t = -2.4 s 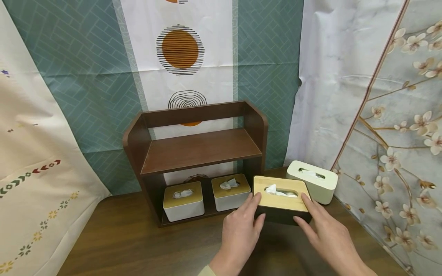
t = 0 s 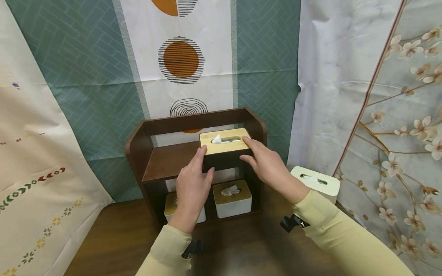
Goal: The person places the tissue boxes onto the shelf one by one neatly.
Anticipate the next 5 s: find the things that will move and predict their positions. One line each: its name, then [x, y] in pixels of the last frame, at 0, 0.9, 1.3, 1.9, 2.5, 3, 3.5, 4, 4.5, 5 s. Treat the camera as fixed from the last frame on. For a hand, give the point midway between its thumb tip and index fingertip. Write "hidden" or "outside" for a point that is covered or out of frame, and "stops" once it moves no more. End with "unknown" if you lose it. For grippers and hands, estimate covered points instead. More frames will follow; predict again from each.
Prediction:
left hand: [208, 158] [207, 156] [207, 157] [207, 158] [225, 177] [255, 197] [275, 205] [292, 201] [292, 191] [294, 187]
right hand: [241, 147] [237, 147] [239, 150] [242, 151] [258, 180] [280, 198] [297, 207] [311, 208] [318, 206] [323, 204]

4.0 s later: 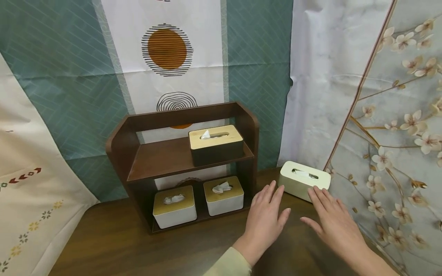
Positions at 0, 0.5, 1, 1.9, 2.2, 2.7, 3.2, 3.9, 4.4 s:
left hand: [284, 198] [285, 188] [287, 183] [287, 180] [286, 180] [287, 181] [288, 182] [287, 184] [286, 187]
right hand: [303, 205] [310, 201] [315, 199] [316, 193] [314, 191] [313, 191] [313, 191] [312, 197] [311, 200]

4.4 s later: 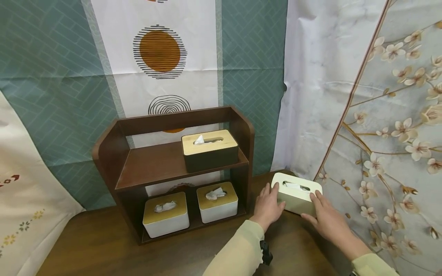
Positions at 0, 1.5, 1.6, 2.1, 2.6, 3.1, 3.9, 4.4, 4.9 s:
pale greenish-white tissue box: [296, 193] [296, 196] [296, 196] [298, 197] [298, 197] [297, 198] [292, 205] [285, 208] [276, 211]
left hand: [280, 193] [279, 195] [279, 196] [281, 197] [280, 197] [277, 197] [272, 205] [264, 209] [254, 214]
right hand: [305, 205] [308, 202] [308, 202] [311, 203] [312, 201] [312, 202] [309, 209] [303, 214] [294, 217]

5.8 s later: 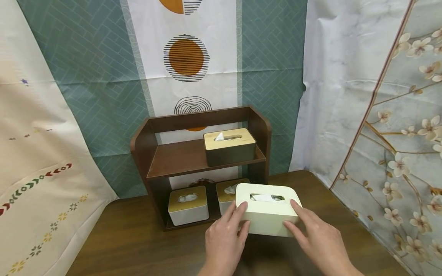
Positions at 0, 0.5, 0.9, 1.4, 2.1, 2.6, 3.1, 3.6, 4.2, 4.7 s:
pale greenish-white tissue box: [267, 209] [254, 209] [241, 211] [227, 211] [206, 208] [186, 200] [175, 188] [173, 178] [173, 166] [172, 161]
left hand: [247, 213] [233, 215] [220, 216] [206, 218] [181, 216] [159, 210] [147, 199] [146, 186] [149, 175] [149, 167]
right hand: [286, 214] [272, 213] [260, 213] [247, 213] [227, 208] [210, 199] [198, 186] [196, 174] [194, 165] [193, 158]

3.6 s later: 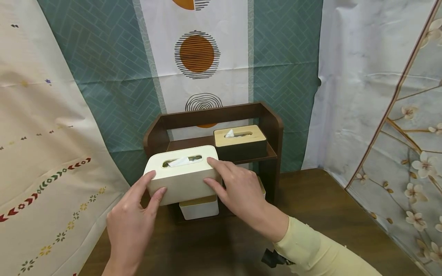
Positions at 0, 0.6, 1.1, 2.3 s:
pale greenish-white tissue box: [182, 174] [183, 163] [182, 157] [184, 150]
left hand: [157, 181] [159, 171] [160, 163] [163, 159]
right hand: [204, 171] [203, 162] [203, 155] [208, 149]

